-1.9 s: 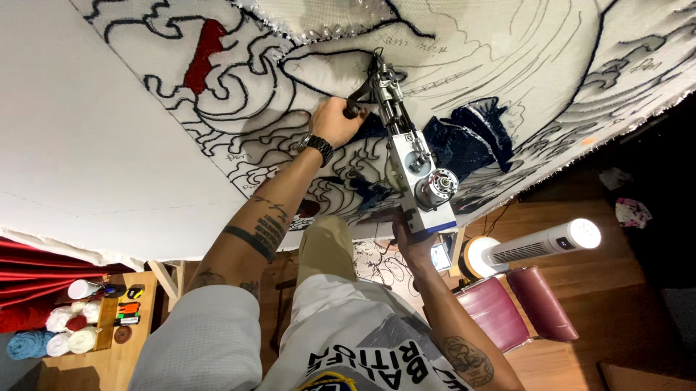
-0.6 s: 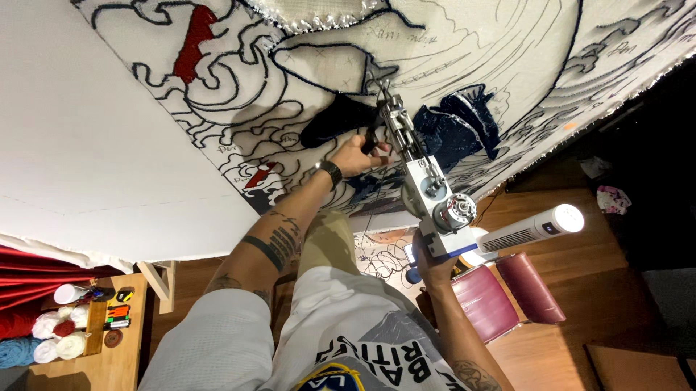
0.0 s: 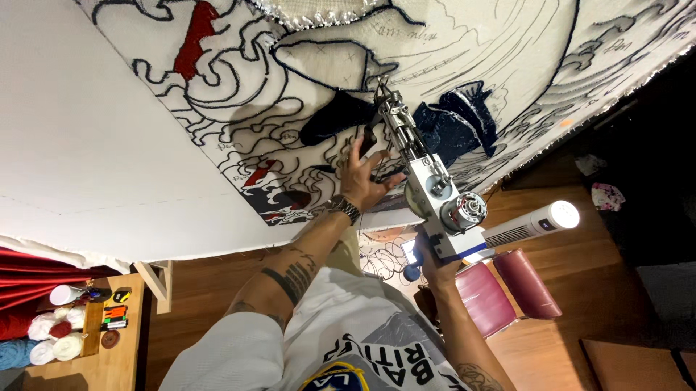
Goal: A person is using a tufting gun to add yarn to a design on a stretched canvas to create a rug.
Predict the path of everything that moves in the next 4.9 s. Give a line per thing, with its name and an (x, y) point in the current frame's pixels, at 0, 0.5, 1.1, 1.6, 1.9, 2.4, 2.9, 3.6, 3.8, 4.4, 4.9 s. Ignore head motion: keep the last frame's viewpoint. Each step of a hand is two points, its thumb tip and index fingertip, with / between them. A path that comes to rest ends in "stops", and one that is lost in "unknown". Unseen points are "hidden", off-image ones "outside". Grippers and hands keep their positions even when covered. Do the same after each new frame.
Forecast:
white and blue tufting gun: (431, 178) (426, 177) (426, 173) (419, 176) (423, 174) (428, 173) (430, 173) (421, 175) (418, 176) (414, 171) (408, 168)
left hand: (404, 174)/(384, 153) (388, 152)/(386, 147) (389, 150)/(379, 139) (385, 147)/(374, 134) (376, 148)/(375, 145) (382, 154)/(376, 152) (384, 158)/(378, 160) (379, 165)/(365, 158) (378, 163)/(364, 156) (374, 163)/(360, 154) (367, 158)/(357, 148)
right hand: (413, 231)/(417, 241) (410, 231)/(414, 242) (410, 235)/(418, 236) (404, 237)/(411, 235) (404, 238)/(413, 237) (409, 238)/(416, 233) (411, 239)/(419, 231) (408, 238)/(421, 222) (404, 239)/(418, 223) (406, 234)/(410, 225) (402, 228)/(410, 218)

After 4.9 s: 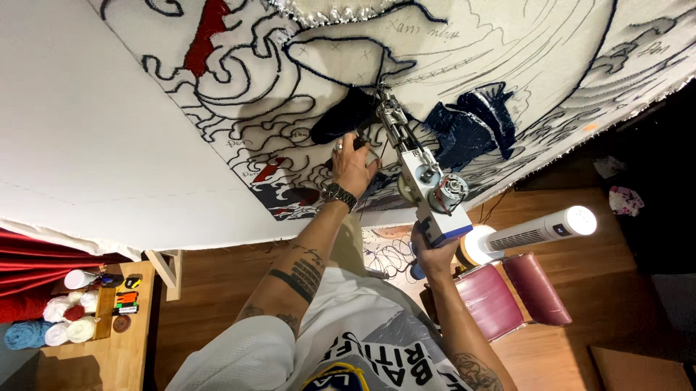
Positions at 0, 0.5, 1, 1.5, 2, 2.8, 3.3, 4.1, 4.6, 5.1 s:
white and blue tufting gun: (420, 171) (414, 161) (408, 156) (405, 156) (404, 153) (408, 142) (413, 134) (436, 164) (438, 184) (431, 189)
left hand: (378, 158)/(368, 148) (368, 149)/(360, 140) (366, 143)/(355, 134) (353, 122)/(352, 126) (349, 116)/(354, 120) (352, 101)/(353, 102) (349, 94)/(359, 91) (398, 132)/(396, 128) (403, 147)/(402, 149) (397, 158)/(395, 159)
right hand: (411, 232)/(420, 223) (403, 218)/(414, 209) (399, 205)/(412, 191) (390, 209)/(400, 203) (392, 202)/(387, 194) (395, 194)/(392, 188) (396, 182)/(402, 183) (413, 220)/(413, 236) (417, 244)/(419, 249) (413, 245)/(418, 247)

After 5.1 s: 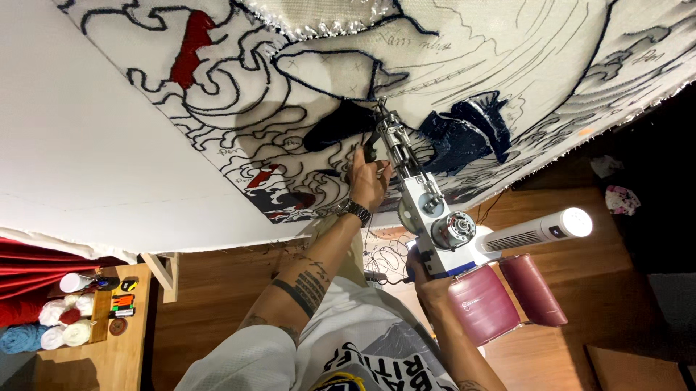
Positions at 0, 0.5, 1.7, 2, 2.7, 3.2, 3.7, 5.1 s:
white and blue tufting gun: (424, 195) (417, 188) (403, 164) (399, 161) (402, 157) (404, 153) (409, 145) (438, 181)
left hand: (389, 165)/(387, 165) (385, 165)/(383, 166) (368, 146)/(362, 145) (361, 142)/(356, 135) (363, 134)/(359, 121) (365, 128)/(361, 113) (365, 119)/(363, 101) (400, 147)/(399, 148)
right hand: (405, 253)/(410, 255) (406, 247)/(405, 256) (388, 228)/(402, 215) (384, 225)/(397, 216) (383, 217)/(398, 209) (382, 213)/(393, 211) (385, 204)/(396, 208) (418, 246)/(414, 246)

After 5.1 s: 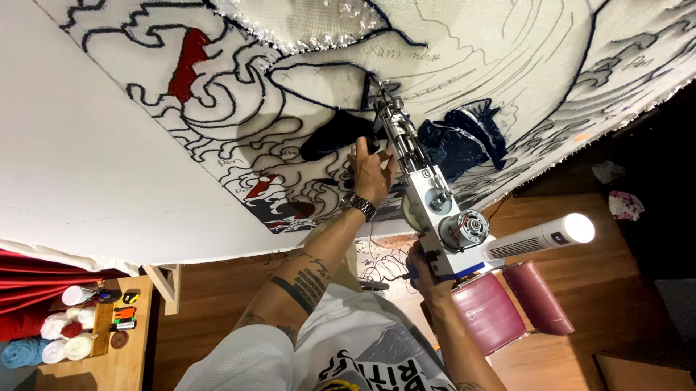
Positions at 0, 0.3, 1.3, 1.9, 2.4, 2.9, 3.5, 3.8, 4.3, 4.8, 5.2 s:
white and blue tufting gun: (431, 190) (434, 199) (440, 202) (442, 203) (432, 198) (421, 188) (419, 187) (416, 194) (411, 187) (404, 177) (398, 172)
left hand: (392, 157)/(392, 158) (394, 166)/(395, 167) (403, 171)/(401, 169) (401, 177)/(400, 175) (395, 181)/(392, 179) (386, 172)/(383, 174) (388, 173)/(384, 175) (385, 175)/(385, 178) (382, 172)/(382, 173) (378, 160)/(376, 162) (373, 148)/(367, 146)
right hand: (412, 255)/(408, 256) (413, 263)/(410, 273) (418, 265)/(416, 271) (415, 265)/(415, 273) (409, 261)/(412, 262) (409, 252)/(411, 247) (406, 252)/(408, 249) (404, 257)/(405, 261) (397, 253)/(402, 253) (390, 239)/(399, 232) (383, 239)/(397, 229)

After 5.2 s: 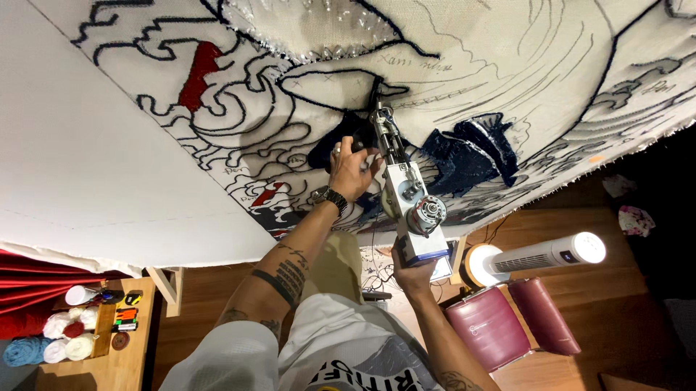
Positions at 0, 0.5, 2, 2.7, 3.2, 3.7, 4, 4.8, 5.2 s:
white and blue tufting gun: (406, 184) (406, 177) (418, 169) (433, 206) (431, 214) (426, 208) (426, 205) (416, 181) (415, 178)
left hand: (380, 160)/(375, 157) (369, 155)/(365, 139) (381, 155)/(373, 133) (397, 177)/(396, 175) (398, 187)/(389, 178) (396, 184)/(393, 184) (395, 182)/(393, 180) (388, 164)/(389, 160) (389, 160)/(388, 156)
right hand: (389, 252)/(403, 241) (385, 243)/(393, 241) (392, 235)/(402, 232) (412, 263)/(407, 277) (411, 276)/(408, 283) (409, 271)/(408, 274) (408, 267)/(408, 270) (400, 244)/(401, 253) (396, 242)/(399, 241)

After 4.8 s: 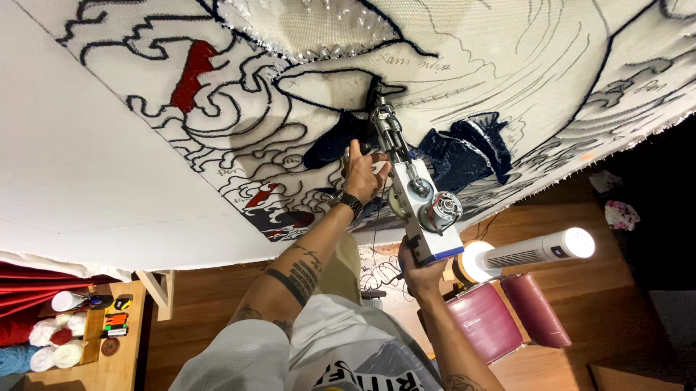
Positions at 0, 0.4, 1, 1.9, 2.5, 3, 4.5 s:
white and blue tufting gun: (414, 181) (413, 178) (418, 171) (428, 181) (438, 208) (435, 216) (423, 197)
left hand: (385, 164)/(386, 160) (386, 161)/(385, 156) (389, 156)/(383, 148) (397, 159)/(392, 154) (402, 178)/(399, 177) (405, 194)/(402, 196) (394, 182)/(390, 178)
right hand: (399, 245)/(400, 255) (395, 244)/(398, 242) (399, 236)/(400, 237) (410, 248)/(406, 253) (414, 276)/(410, 284) (415, 283)/(415, 290) (407, 264)/(412, 265)

